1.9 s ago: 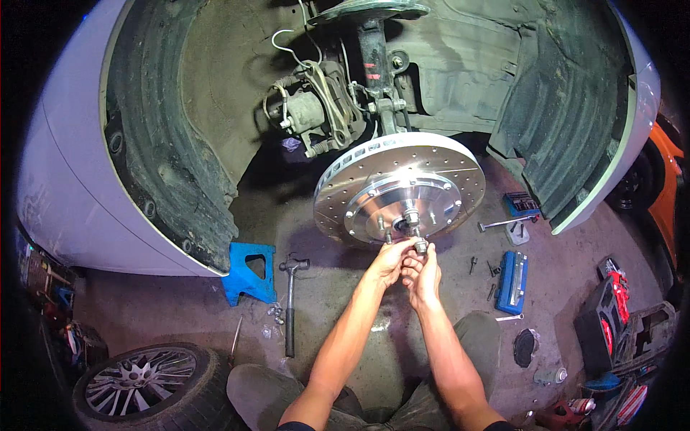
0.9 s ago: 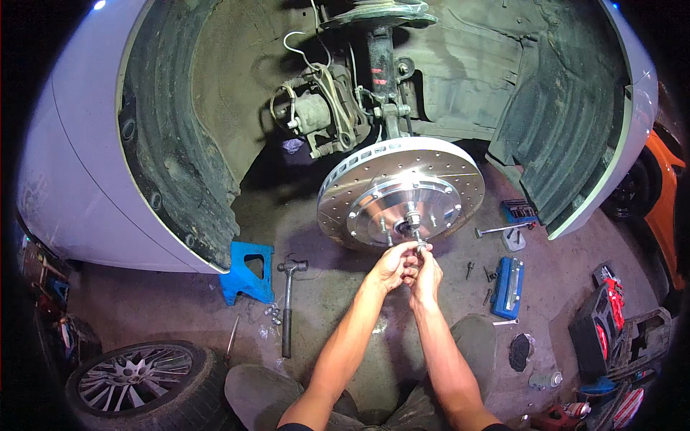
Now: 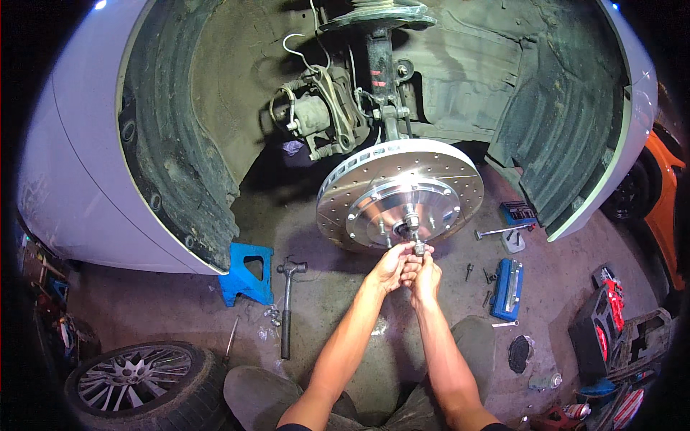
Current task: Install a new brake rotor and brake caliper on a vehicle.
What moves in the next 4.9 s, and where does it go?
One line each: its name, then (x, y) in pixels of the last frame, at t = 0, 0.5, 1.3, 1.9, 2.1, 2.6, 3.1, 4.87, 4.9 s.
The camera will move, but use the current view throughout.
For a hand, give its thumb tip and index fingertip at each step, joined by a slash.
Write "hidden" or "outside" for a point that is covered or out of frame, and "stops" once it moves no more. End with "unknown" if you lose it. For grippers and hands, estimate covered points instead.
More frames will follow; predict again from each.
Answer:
left hand: (412, 242)/(431, 248) (408, 241)/(428, 247) (406, 241)/(426, 246) (394, 242)/(407, 250) (391, 247)/(406, 251) (369, 255)/(381, 255) (369, 254)/(381, 251) (377, 255)/(386, 249) (378, 255)/(386, 249)
right hand: (428, 248)/(412, 256) (431, 245)/(412, 253) (428, 247)/(416, 258) (414, 249)/(409, 254) (407, 251)/(420, 247) (427, 248)/(414, 253) (417, 245)/(412, 252) (424, 237)/(415, 245) (425, 237)/(414, 245)

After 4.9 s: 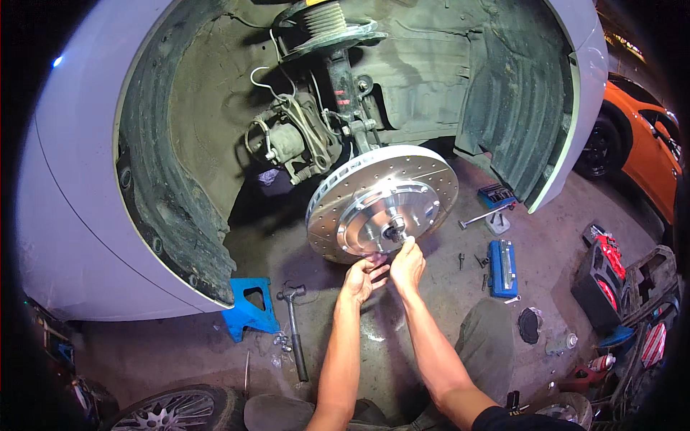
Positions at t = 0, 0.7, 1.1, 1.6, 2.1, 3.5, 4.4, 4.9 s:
drilled silver brake rotor: (383, 206) (385, 200) (384, 205) (393, 204) (392, 210) (502, 174) stops
left hand: (371, 262)/(378, 255) (301, 269)/(302, 265) (282, 238)/(272, 229) (297, 215)/(295, 209) (289, 198)/(295, 193) (294, 164)/(275, 172) (287, 167)/(269, 173) (279, 173)/(267, 175)
right hand: (412, 235)/(404, 246) (469, 153)/(465, 146) (490, 173)/(483, 167) (448, 151)/(440, 158) (398, 146)/(407, 149) (531, 306)/(531, 301) stops

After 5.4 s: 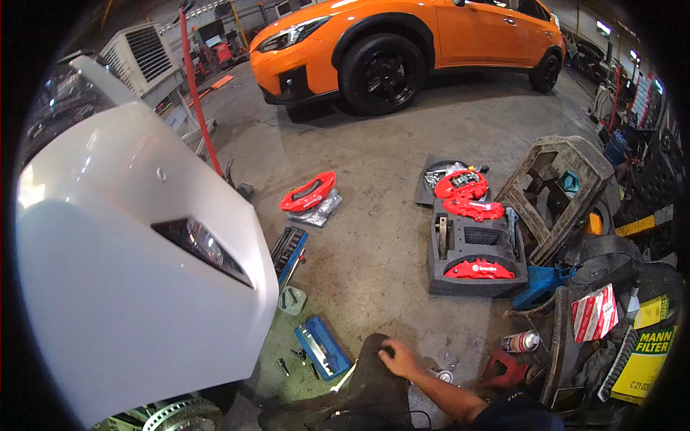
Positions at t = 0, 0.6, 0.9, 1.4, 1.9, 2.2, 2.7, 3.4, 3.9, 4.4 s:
large red brake caliper: (461, 184) (461, 184) (461, 184) (453, 190) (454, 187) (456, 189) (459, 149) (395, 321) (355, 397) (313, 428)
clear plastic wrap: hidden (448, 173) (448, 173) (448, 173) (450, 170) (450, 172) (435, 137) (423, 198) (410, 249) (380, 253)
left hand: outside (410, 219)/(402, 219) (452, 182)/(443, 178) (459, 184)/(443, 189) (460, 186)/(451, 181) (462, 192)/(452, 183) (456, 159)/(443, 147) (350, 337)/(373, 317) (317, 412)/(330, 391) outside/(304, 427)
right hand: (381, 353)/(384, 345) (444, 241)/(468, 231) (443, 246)/(464, 234) (436, 252)/(460, 238) (436, 253)/(461, 235) (435, 250)/(460, 233) (437, 251)/(459, 236) (415, 300)/(406, 302) (412, 252)/(425, 248) outside/(308, 423)

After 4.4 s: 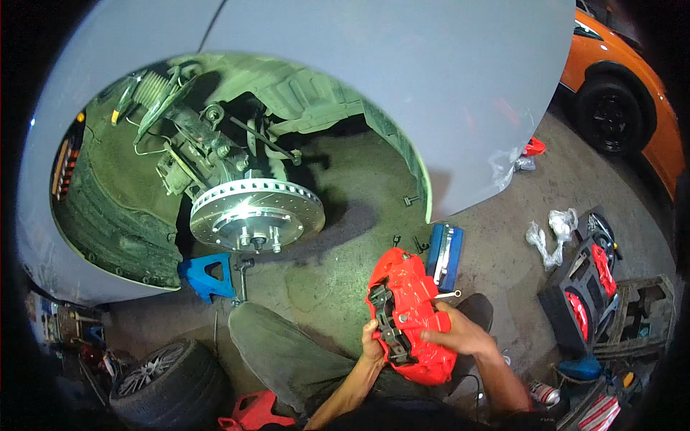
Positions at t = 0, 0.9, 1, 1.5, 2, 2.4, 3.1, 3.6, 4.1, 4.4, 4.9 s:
large red brake caliper: (410, 316) (269, 276) (267, 282) (340, 311) (318, 328) (301, 336) (299, 329) (321, 326) (321, 326) (325, 330) (288, 339)
black caliper bolt: (416, 244) (416, 244) (416, 244) (416, 244) (416, 244) (416, 244) (425, 245) (388, 278) (386, 280) (384, 281) (392, 265)
left hand: (374, 320)/(395, 309) (221, 283)/(267, 260) (220, 293)/(256, 263) (297, 331)/(327, 313) (276, 348)/(306, 323) (254, 349)/(282, 318) (215, 353)/(233, 357) (351, 267)/(357, 246) (338, 286)/(335, 281) (301, 328)/(313, 291) (259, 343)/(266, 308)
right hand: (422, 335)/(422, 309) (303, 284)/(325, 298) (294, 287)/(322, 303) (362, 279)/(378, 304) (326, 290)/(353, 306) (303, 281)/(322, 292) (419, 252)/(421, 249) (392, 279)/(389, 278) (392, 285)/(384, 284) (372, 300)/(383, 286) (394, 272)/(398, 266)

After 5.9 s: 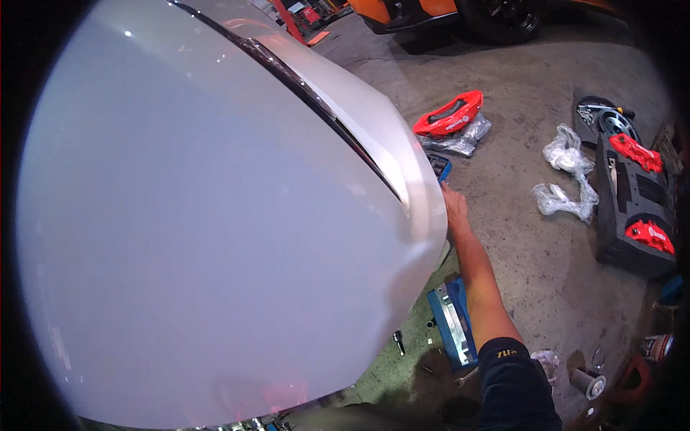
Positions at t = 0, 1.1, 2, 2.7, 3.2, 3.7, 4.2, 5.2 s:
black caliper bolt: hidden (426, 417) outside outside outside outside outside (469, 335)
right hand: (440, 196)/(436, 186) (419, 417)/(447, 397) outside outside outside outside outside (460, 336)/(478, 329)

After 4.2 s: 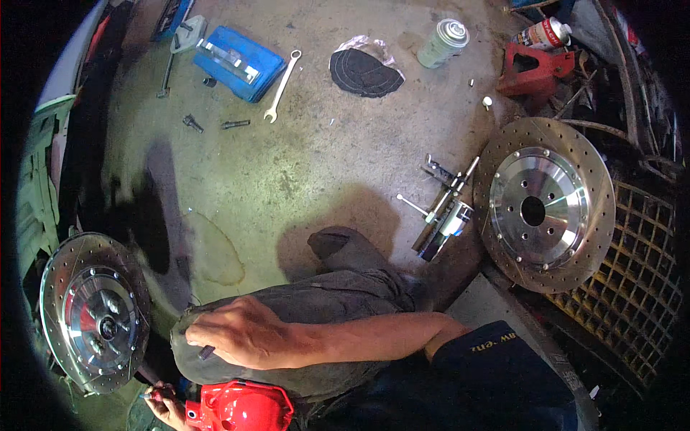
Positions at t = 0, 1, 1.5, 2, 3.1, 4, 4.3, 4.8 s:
large red brake caliper: (239, 409) (218, 370) (215, 341) stops
black caliper bolt: (206, 351) (253, 70) (257, 89) (132, 195) (84, 286) (104, 298) (103, 295) (104, 286)
small red threadlocker bottle: (156, 395) (159, 371) (148, 352) (117, 331) (65, 272) (60, 267) (58, 286) (217, 132)
left hand: (177, 410)/(165, 401) (168, 373)/(152, 367) (158, 355)/(142, 346) (122, 332)/(109, 321) (94, 298)/(87, 278) (106, 307)/(103, 291) (106, 305)/(103, 287) (105, 293)/(98, 278)
right hand: (214, 345)/(196, 333) (242, 74)/(261, 60) (246, 92)/(262, 74) (133, 217)/(132, 191) (74, 281)/(67, 257) (51, 274)/(63, 254) (52, 294)/(59, 274) (210, 144)/(226, 123)

